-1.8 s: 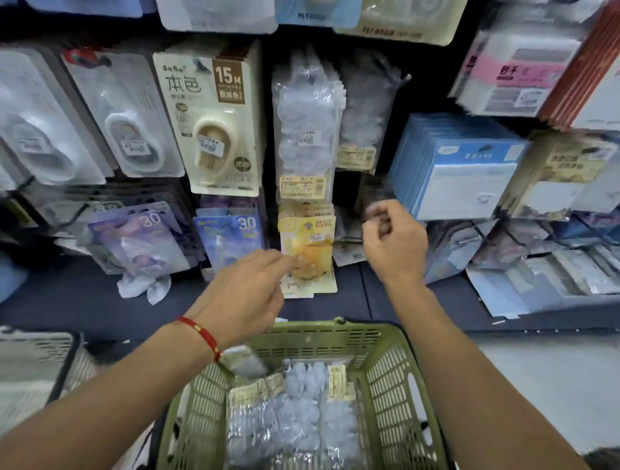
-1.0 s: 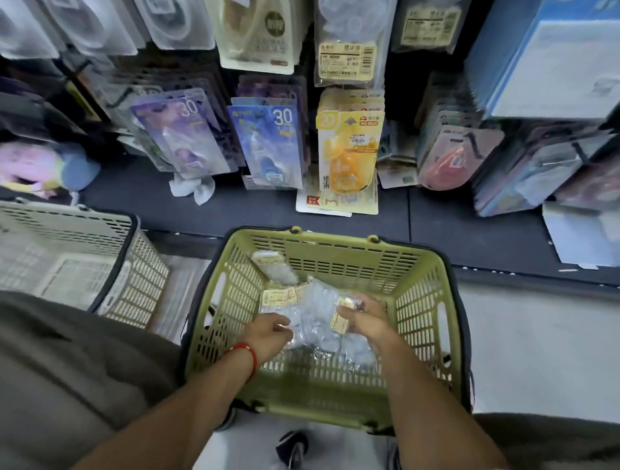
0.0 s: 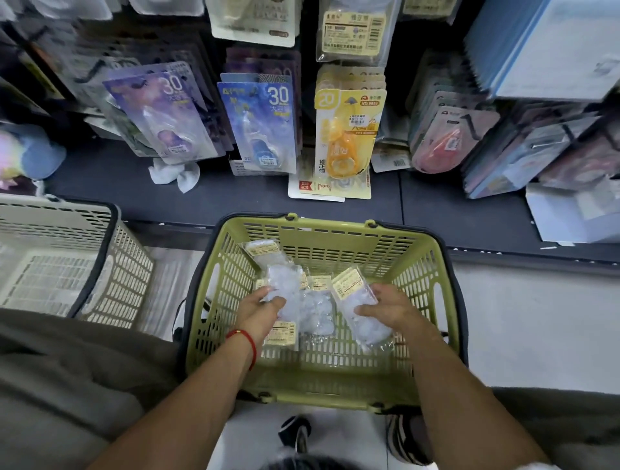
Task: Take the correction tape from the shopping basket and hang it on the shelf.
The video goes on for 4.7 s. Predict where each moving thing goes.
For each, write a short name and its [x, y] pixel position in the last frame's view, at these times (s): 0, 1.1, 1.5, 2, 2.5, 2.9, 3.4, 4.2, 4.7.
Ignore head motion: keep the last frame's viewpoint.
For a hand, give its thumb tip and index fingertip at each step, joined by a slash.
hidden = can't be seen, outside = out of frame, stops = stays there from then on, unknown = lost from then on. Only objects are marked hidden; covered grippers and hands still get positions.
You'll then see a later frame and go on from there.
clear correction tape pack: [321, 305] [307, 303] [353, 284] [419, 106] [445, 42] [451, 67] outside outside outside
clear correction tape pack: [360, 308] [253, 299] [284, 286] [344, 80] outside outside outside outside [390, 13]
left hand: [283, 299]/[280, 287] [260, 319]/[254, 317] [286, 309]/[277, 300] [348, 135]/[318, 112] [397, 87]/[377, 35] [355, 49]/[358, 27] [322, 18]/outside [320, 20]/outside [381, 88]/[371, 26]
right hand: [355, 313]/[358, 298] [301, 312]/[313, 295] [359, 290]/[352, 282] [411, 84]/[412, 96] [445, 28]/outside [476, 54]/[490, 21] [569, 1]/[548, 7] outside [395, 36]/[402, 44]

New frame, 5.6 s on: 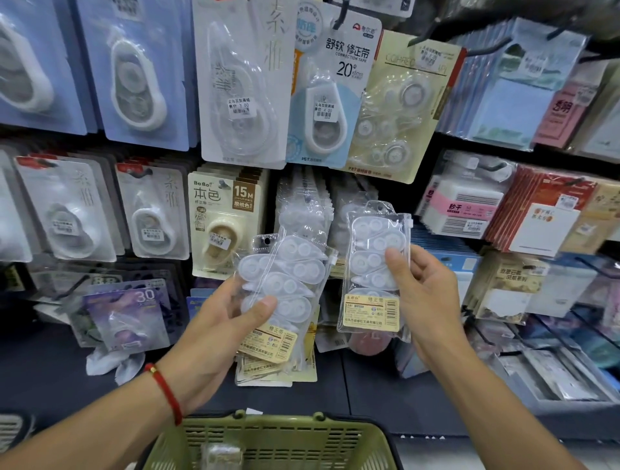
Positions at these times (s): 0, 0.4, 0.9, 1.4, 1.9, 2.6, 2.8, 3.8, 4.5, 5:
clear correction tape pack: [376, 271] [376, 272] [362, 229] hidden hidden hidden hidden hidden hidden hidden
clear correction tape pack: [288, 296] [289, 298] [308, 297] [379, 271] [379, 278] [380, 268] [372, 266] hidden hidden hidden
clear correction tape pack: [254, 271] [254, 272] [266, 280] [279, 300] [280, 304] [278, 305] [278, 306] [369, 263] [353, 240] [353, 240]
left hand: [276, 305]/[277, 271] [276, 306]/[278, 272] [288, 315]/[284, 275] [274, 309]/[278, 272] [274, 309]/[280, 274] [274, 310]/[279, 275] [275, 312]/[280, 277] [334, 318]/[339, 267] [290, 303]/[316, 261] [261, 355]/[286, 335]
right hand: [390, 247]/[381, 243] [393, 244]/[389, 242] [328, 291]/[327, 296] [400, 248]/[392, 257] [394, 258]/[389, 255] [400, 243]/[396, 244] [394, 249]/[398, 243] [395, 251]/[378, 267] [350, 281]/[350, 238] [346, 299]/[338, 287]

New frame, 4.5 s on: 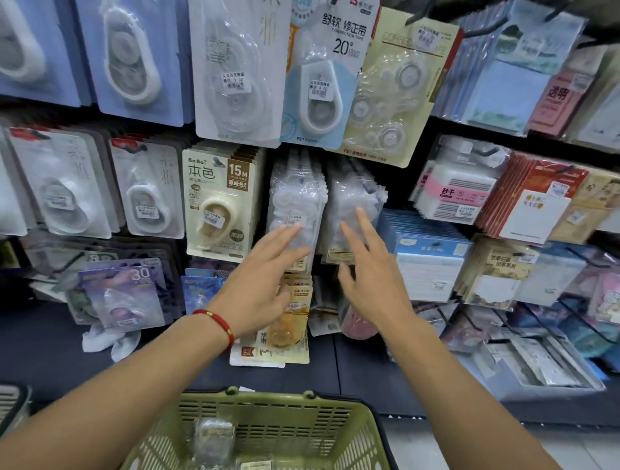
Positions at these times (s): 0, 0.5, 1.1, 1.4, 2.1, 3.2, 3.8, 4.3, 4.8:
clear correction tape pack: [257, 465] [257, 465] [257, 465] [257, 465] [257, 465] [257, 465] outside outside [336, 326]
clear correction tape pack: hidden hidden hidden hidden hidden [191, 424] outside [180, 451] [283, 319]
clear correction tape pack: hidden outside outside outside outside outside outside outside [236, 311]
left hand: [283, 282]/[310, 242] [253, 331]/[279, 314] outside/[160, 458] outside/[158, 457] outside outside/[165, 447] outside outside/[160, 457] [293, 349]/[247, 303]
right hand: [343, 263]/[344, 220] [338, 281]/[330, 269] outside outside [209, 435]/[211, 431] [217, 443]/[232, 425] outside outside/[272, 439] [330, 313]/[334, 310]

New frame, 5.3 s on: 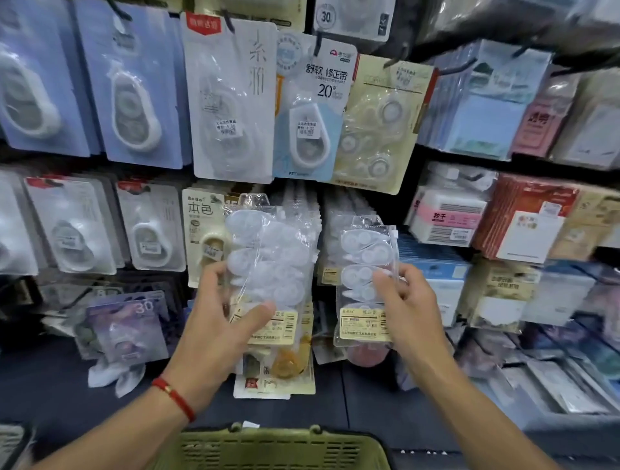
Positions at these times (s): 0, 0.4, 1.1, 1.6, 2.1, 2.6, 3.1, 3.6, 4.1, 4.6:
clear correction tape pack: [368, 284] [365, 277] [346, 221] hidden hidden hidden hidden hidden hidden hidden
clear correction tape pack: [281, 281] [278, 284] [320, 296] [365, 280] [347, 237] hidden hidden hidden hidden hidden
clear correction tape pack: hidden hidden [280, 296] [283, 301] [289, 306] [361, 282] [363, 277] [354, 238] hidden hidden
clear correction tape pack: [247, 257] [243, 253] [257, 264] [253, 258] [256, 263] [270, 280] [273, 282] [315, 297] [359, 278] [352, 251]
left hand: [280, 307]/[251, 265] [270, 312]/[244, 261] [299, 318]/[262, 285] [278, 314]/[254, 280] [287, 319]/[257, 279] [273, 310]/[261, 286] [276, 313]/[264, 288] [302, 330]/[305, 296] [323, 349]/[327, 289] [292, 315]/[312, 268]
right hand: [378, 266]/[376, 272] [376, 260]/[373, 260] [332, 290]/[327, 289] [377, 266]/[368, 260] [346, 284]/[347, 269] [378, 267]/[370, 273] [387, 258]/[371, 258] [331, 299]/[325, 303] [382, 270]/[369, 278] [346, 306]/[337, 267]

